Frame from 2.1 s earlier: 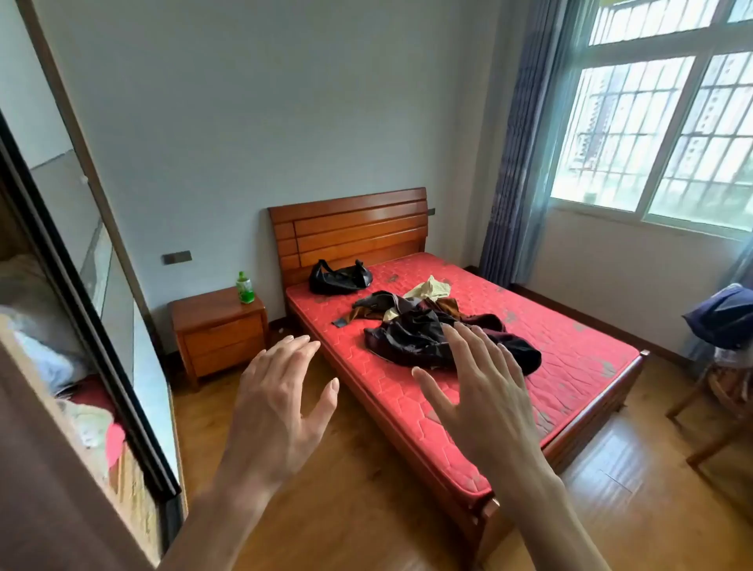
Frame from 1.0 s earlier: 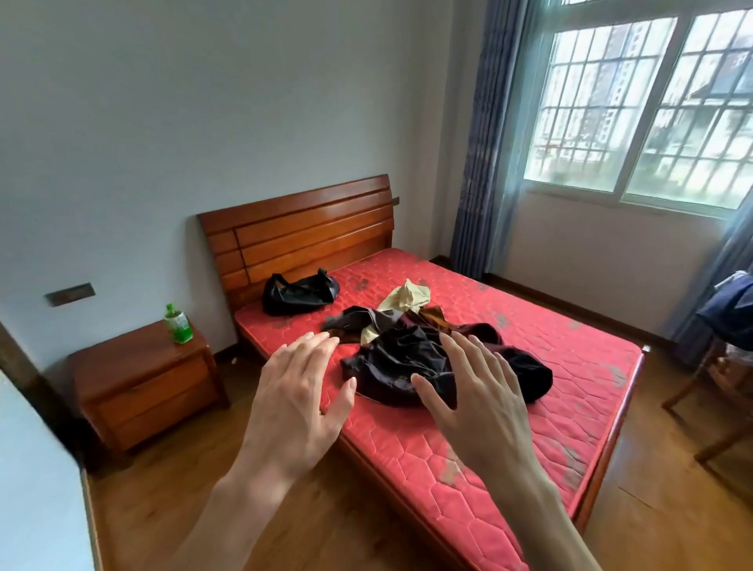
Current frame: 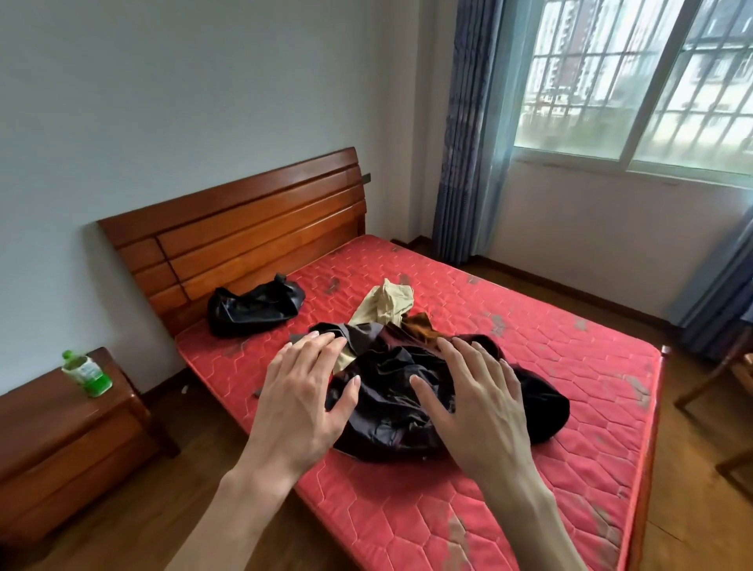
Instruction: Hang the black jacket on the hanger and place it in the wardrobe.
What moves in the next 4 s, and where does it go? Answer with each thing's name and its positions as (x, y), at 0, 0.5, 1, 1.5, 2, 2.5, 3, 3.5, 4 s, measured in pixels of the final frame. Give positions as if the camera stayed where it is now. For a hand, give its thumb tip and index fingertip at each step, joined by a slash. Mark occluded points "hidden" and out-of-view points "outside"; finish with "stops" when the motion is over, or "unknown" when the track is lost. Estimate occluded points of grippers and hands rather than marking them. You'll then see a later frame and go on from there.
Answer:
black and maroon jacket: (400, 398) (400, 398) (400, 398) (400, 398) (400, 398) (400, 398) (400, 398) (463, 419) (459, 418)
left hand: (355, 378)/(341, 340) (377, 311)/(371, 286) (380, 280)/(383, 264) (431, 296)/(434, 283) (450, 337)/(454, 328) (467, 376)/(472, 371) (490, 386)/(503, 384) (491, 398)/(511, 403) (496, 393)/(493, 398)
right hand: (418, 378)/(441, 340) (427, 314)/(453, 296) (414, 289)/(445, 283) (477, 312)/(509, 315) (488, 349)/(512, 357) (488, 403)/(506, 410) (497, 413)/(513, 421) (489, 429)/(508, 427) (500, 442)/(502, 440)

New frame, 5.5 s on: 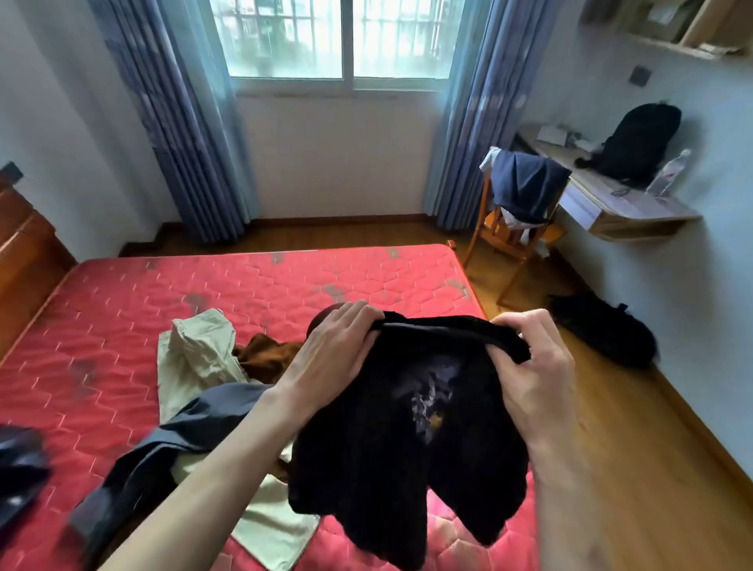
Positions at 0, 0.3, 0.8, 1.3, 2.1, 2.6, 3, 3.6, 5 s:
black and maroon jacket: (412, 430) (423, 441) (454, 421) (446, 404) (476, 424) (502, 444) (512, 444) outside hidden
left hand: (376, 328)/(378, 318) (364, 366)/(370, 342) (389, 351)/(395, 326) (393, 330)/(399, 312) (406, 372)/(401, 356) (433, 389)/(436, 362) (436, 358)/(451, 330) (491, 437)/(476, 439) unknown
right hand: (484, 341)/(491, 329) (469, 342)/(475, 326) (531, 348)/(535, 329) (512, 349)/(521, 339) (569, 354)/(557, 320) (622, 386)/(614, 345) (681, 450)/(656, 394) outside unknown

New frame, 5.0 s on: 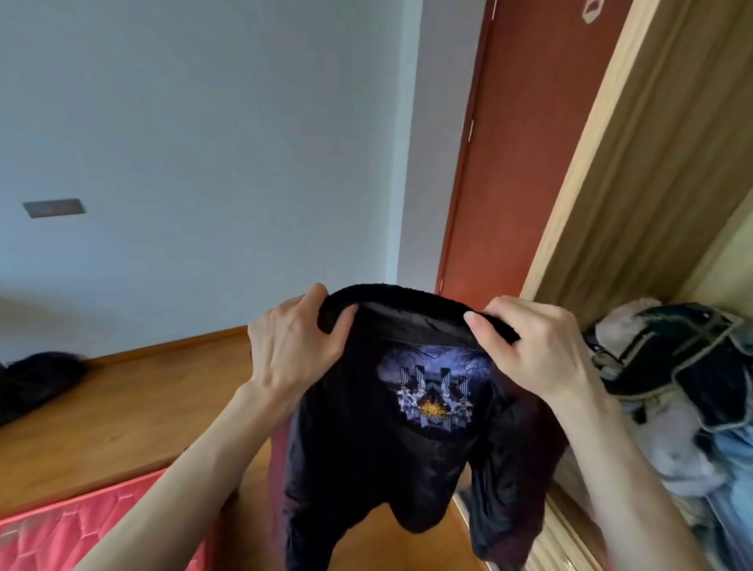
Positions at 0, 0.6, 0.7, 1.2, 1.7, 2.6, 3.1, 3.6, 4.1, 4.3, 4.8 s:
black and maroon jacket: (412, 430) (571, 417) (585, 412) (558, 330) (550, 305) (578, 315) (695, 295) outside outside outside outside
left hand: (348, 305)/(316, 321) (498, 316)/(485, 317) (505, 309)/(485, 308) (567, 208)/(550, 207) (595, 197)/(579, 196) (601, 202)/(576, 202) (744, 141)/(669, 176) outside/(743, 200) outside outside outside
right hand: (477, 301)/(490, 322) (688, 240)/(690, 286) (721, 240)/(713, 291) (670, 280)/(701, 282) (594, 308)/(638, 290) (745, 295)/outside outside outside outside outside outside

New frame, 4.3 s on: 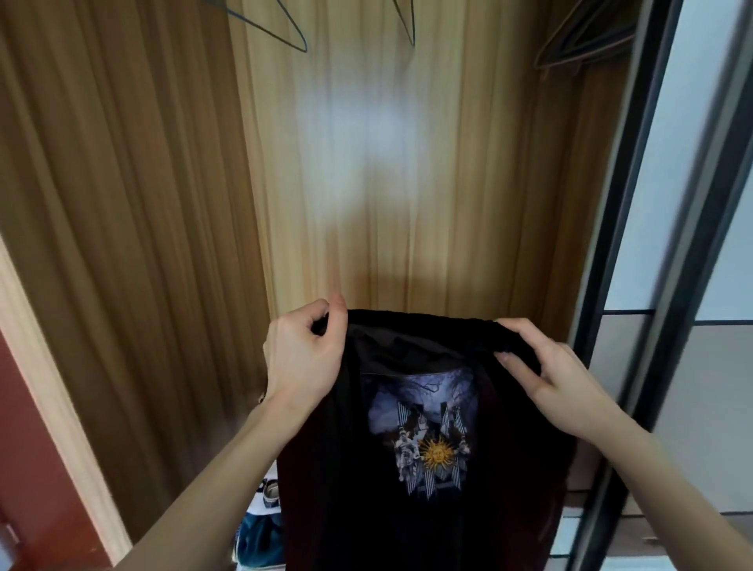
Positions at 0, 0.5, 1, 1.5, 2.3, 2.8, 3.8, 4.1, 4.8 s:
black and maroon jacket: (424, 459) (381, 433) (309, 319) (226, 260) (184, 202) (192, 201) (206, 394) (210, 403) (218, 425)
blue wire hanger: (271, 22) (271, 22) (271, 22) (271, 22) outside outside (351, 197) (395, 318) (364, 346)
white and grey sliding wardrobe door: (718, 371) (702, 458) hidden hidden hidden hidden hidden hidden hidden
left hand: (336, 294)/(321, 342) (272, 251)/(247, 311) (191, 134)/(171, 203) (152, 70)/(143, 132) (150, 61)/(128, 113) (162, 79)/(142, 131) (180, 180)/(160, 226) (188, 195)/(154, 231) (209, 210)/(183, 252)
right hand: (499, 354)/(487, 330) (459, 335)/(445, 310) (400, 269)/(389, 236) (279, 106)/(279, 85) outside outside unknown

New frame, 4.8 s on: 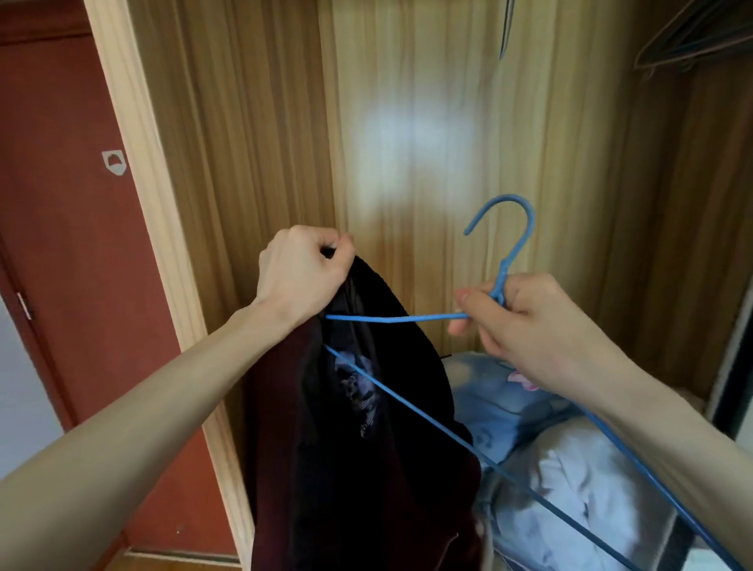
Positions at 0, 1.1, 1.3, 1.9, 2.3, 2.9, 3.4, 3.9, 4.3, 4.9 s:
black and maroon jacket: (359, 436) (407, 511) (406, 505) (376, 495) (402, 509) (459, 494) (482, 467) (494, 511) (512, 508) (531, 526)
blue wire hanger: (494, 365) (513, 439) (517, 430) (477, 376) (428, 381) (422, 369) (471, 326) (479, 370) (505, 358) (526, 389)
left hand: (346, 231)/(323, 271) (424, 324)/(383, 359) (422, 317)/(378, 357) (388, 303)/(353, 348) (380, 359)/(335, 363) (367, 360)/(312, 382) (409, 316)/(351, 344) (440, 378)/(368, 367) (391, 365)/(360, 341) (451, 375)/(428, 378)
right hand: (460, 290)/(460, 335) (504, 338)/(480, 373) (500, 325)/(479, 362) (425, 476)/(447, 412) (519, 424)/(509, 404) (603, 334)/(611, 326) (583, 333)/(564, 336) (555, 362)/(559, 349) (603, 358)/(595, 329) (628, 392)/(609, 355)

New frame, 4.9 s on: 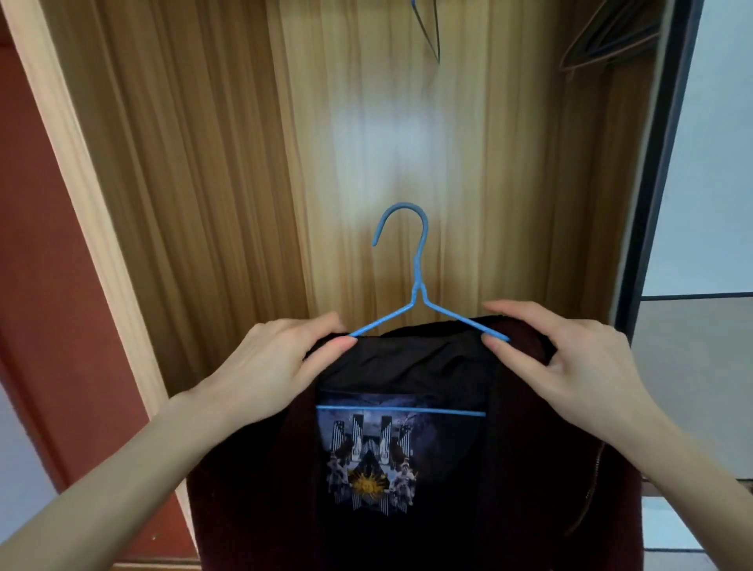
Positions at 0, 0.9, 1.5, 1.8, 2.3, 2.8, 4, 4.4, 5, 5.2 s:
black and maroon jacket: (412, 459) (398, 337) (392, 214) (382, 179) (363, 131) (357, 152) (306, 244) stops
blue wire hanger: (414, 347) (398, 186) (325, 21) outside outside outside outside outside hidden hidden
left hand: (349, 338)/(339, 345) (320, 168)/(301, 190) (291, 16)/(274, 33) outside outside outside/(239, 2) (205, 94)/(201, 70) (201, 174)/(201, 139) (272, 452)/(290, 383) (363, 557)/(383, 469)
right hand: (492, 343)/(484, 315) (489, 175)/(480, 175) outside outside outside outside (244, 72)/(256, 5) (267, 167)/(307, 107) (414, 538)/(502, 453) outside

